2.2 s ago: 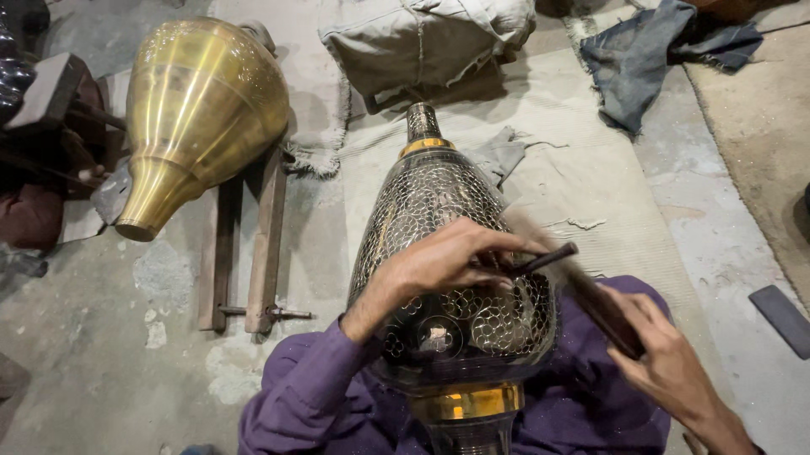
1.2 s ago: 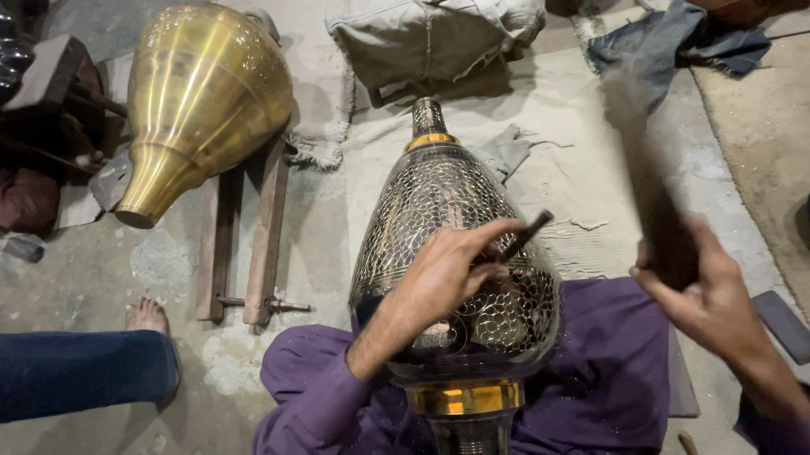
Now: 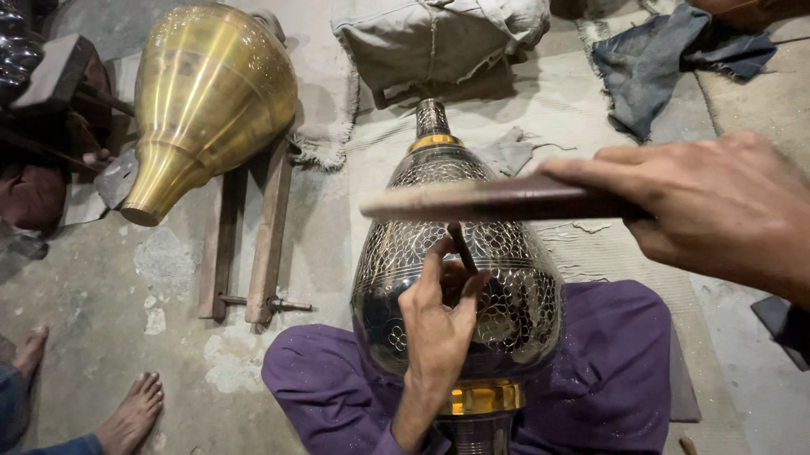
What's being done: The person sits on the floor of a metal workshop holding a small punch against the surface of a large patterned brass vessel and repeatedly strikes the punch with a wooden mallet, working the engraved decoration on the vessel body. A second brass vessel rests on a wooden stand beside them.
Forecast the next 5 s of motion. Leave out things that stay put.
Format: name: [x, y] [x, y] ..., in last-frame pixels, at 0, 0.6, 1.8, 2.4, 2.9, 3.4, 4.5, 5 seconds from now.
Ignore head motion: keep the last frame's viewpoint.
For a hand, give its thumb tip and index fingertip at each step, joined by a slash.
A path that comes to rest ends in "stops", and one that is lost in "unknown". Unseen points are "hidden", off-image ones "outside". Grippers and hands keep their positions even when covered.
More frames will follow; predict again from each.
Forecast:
wooden mallet stick: [525, 200] [472, 155] [558, 175] [617, 129] [573, 200] [569, 202] [598, 301] [648, 344]
small dark metal punch: [463, 250] [455, 258] [495, 228] [502, 232] [500, 235] [513, 236] [554, 260] [561, 303]
left hand: [477, 274]/[457, 239] [476, 270]/[454, 251] [486, 258]/[489, 219] [500, 268]/[496, 222] [495, 264]/[495, 223] [506, 270]/[506, 225] [517, 289]/[551, 251] [517, 293]/[565, 287]
right hand: [629, 202]/[567, 163] [597, 198]/[539, 145] [663, 206]/[622, 161] [627, 228]/[625, 157] [665, 230]/[636, 179] [639, 243]/[615, 189] [628, 356]/[639, 310] [631, 356]/[657, 338]

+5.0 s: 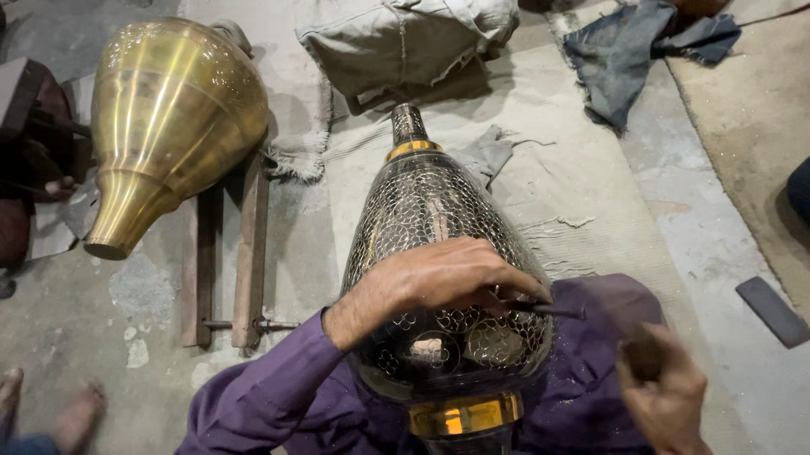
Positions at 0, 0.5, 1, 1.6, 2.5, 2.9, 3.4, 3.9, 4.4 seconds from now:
wooden mallet stick: [635, 339] [620, 357] [581, 328] [630, 377] [650, 352] [705, 264] [646, 205] [623, 180] [689, 235]
small dark metal punch: [547, 310] [541, 322] [555, 307] [553, 331] [553, 296] [534, 258] [505, 236] [491, 232] [517, 250]
left hand: [504, 302]/[550, 293] [511, 300]/[554, 300] [507, 306]/[549, 292] [508, 306]/[549, 313] [502, 282]/[548, 277] [501, 280]/[534, 247] [489, 273]/[500, 232] [486, 273]/[487, 225] [495, 284]/[517, 236]
right hand: [620, 351]/[644, 332] [604, 366]/[636, 348] [592, 383]/[609, 335] [609, 379]/[635, 370] [622, 370]/[636, 337] [646, 331]/[670, 281] [654, 271]/[669, 197] [644, 263]/[645, 199] [646, 316]/[668, 253]

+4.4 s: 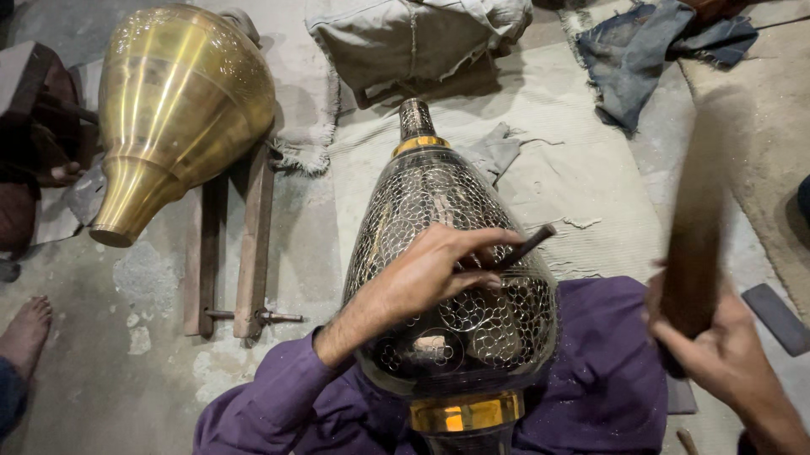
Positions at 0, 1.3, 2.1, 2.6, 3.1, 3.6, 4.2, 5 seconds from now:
wooden mallet stick: [696, 240] [589, 333] [740, 390] [730, 370] [665, 354] [638, 322] [714, 253] [635, 128]
small dark metal punch: [523, 250] [554, 296] [556, 314] [553, 292] [552, 301] [550, 294] [532, 252] [475, 222]
left hand: [499, 284]/[523, 236] [512, 287]/[551, 286] [510, 302]/[555, 295] [513, 278]/[551, 277] [512, 271]/[556, 279] [505, 276]/[553, 275] [500, 275]/[532, 238] [476, 257]/[471, 213]
right hand: [649, 320]/[675, 257] [597, 385]/[614, 345] [628, 374]/[666, 352] [631, 370]/[668, 348] [634, 373]/[654, 336] [628, 353]/[655, 337] [633, 325]/[656, 301] [644, 222]/[640, 152]

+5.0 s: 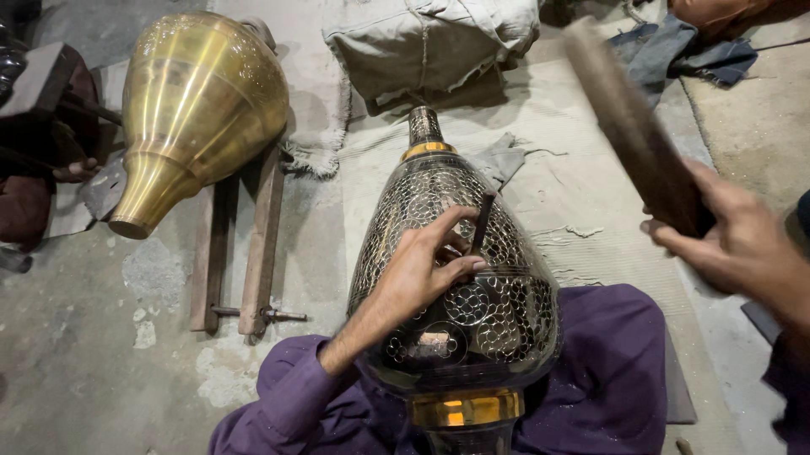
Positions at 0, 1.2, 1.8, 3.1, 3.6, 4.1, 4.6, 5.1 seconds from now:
wooden mallet stick: [639, 139] [681, 291] [615, 154] [642, 259] [635, 302] [740, 361] [734, 385] [681, 324]
small dark metal punch: [481, 225] [515, 235] [509, 239] [554, 267] [565, 280] [574, 310] [572, 326] [569, 290]
left hand: [482, 259]/[478, 217] [508, 272]/[511, 216] [510, 275]/[506, 225] [527, 303]/[554, 257] [530, 306]/[569, 274] [533, 310]/[577, 304] [530, 320]/[576, 316] [533, 282]/[567, 278]
right hand: [646, 230]/[644, 163] [615, 348]/[631, 331] [622, 251]/[649, 241] [625, 313]/[634, 298] [611, 352]/[630, 332] [621, 364]/[630, 368] [613, 367]/[631, 365] [623, 343]/[635, 328]

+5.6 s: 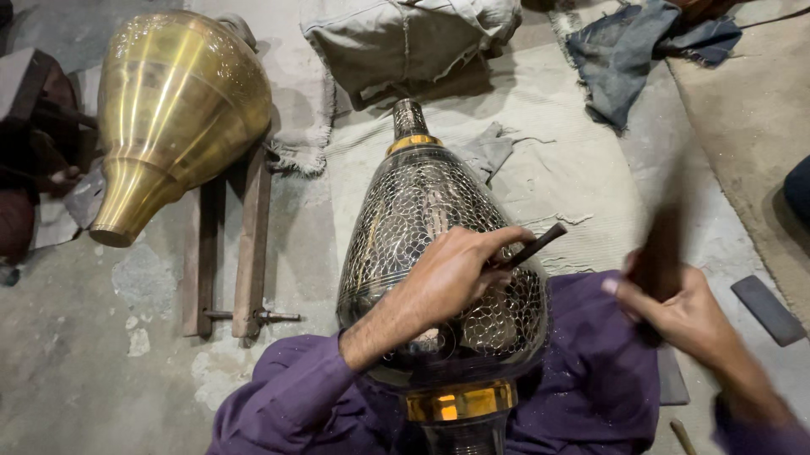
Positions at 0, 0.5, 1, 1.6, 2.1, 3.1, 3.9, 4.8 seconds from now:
wooden mallet stick: [662, 246] [685, 145] [625, 189] [594, 228] [560, 222] [623, 205] [611, 277] [648, 323]
small dark metal punch: [533, 248] [518, 240] [514, 240] [505, 244] [481, 225] [507, 227] [541, 248] [556, 293]
left hand: [508, 275]/[528, 237] [503, 277]/[514, 234] [496, 279]/[507, 235] [494, 279]/[503, 236] [485, 258]/[477, 218] [496, 263]/[504, 222] [515, 281]/[539, 240] [515, 289]/[554, 284]
right hand: [617, 284]/[628, 268] [627, 248]/[648, 208] [616, 251]/[623, 203] [622, 272]/[619, 216] [625, 261]/[601, 212] [630, 257]/[632, 187] [621, 345]/[635, 293] [619, 352]/[645, 327]

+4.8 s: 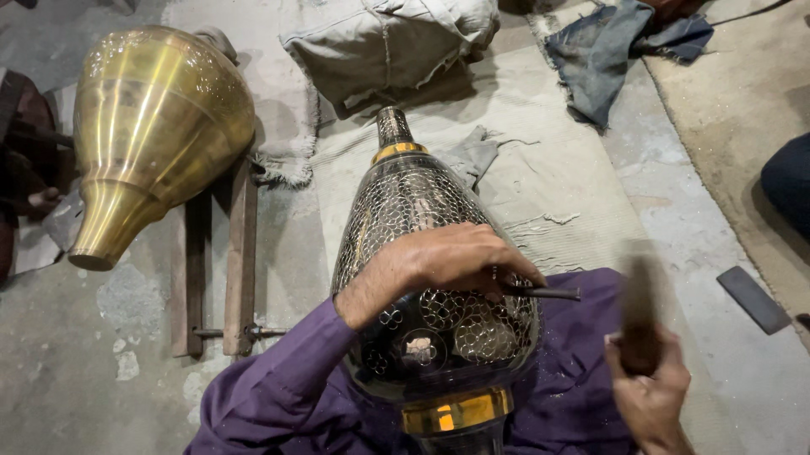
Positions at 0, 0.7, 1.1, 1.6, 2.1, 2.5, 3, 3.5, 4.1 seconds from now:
wooden mallet stick: [638, 316] [613, 243] [671, 144] [622, 157] [619, 156] [591, 188] [593, 158] [633, 163] [585, 289]
small dark metal punch: [544, 292] [522, 251] [499, 232] [489, 230] [484, 231] [474, 220] [477, 223] [493, 230] [524, 252]
left hand: [503, 291]/[542, 283] [495, 276]/[521, 242] [486, 267]/[497, 225] [484, 266]/[488, 223] [478, 270]/[478, 227] [475, 259]/[469, 213] [474, 257]/[473, 215] [483, 270]/[491, 221] [493, 275]/[526, 243]
right hand: [611, 347]/[635, 320] [625, 300]/[643, 249] [643, 239]/[663, 175] [630, 235]/[624, 170] [636, 239]/[618, 180] [632, 251]/[621, 176] [632, 235]/[611, 168] [618, 249]/[615, 192] [607, 331]/[607, 280]

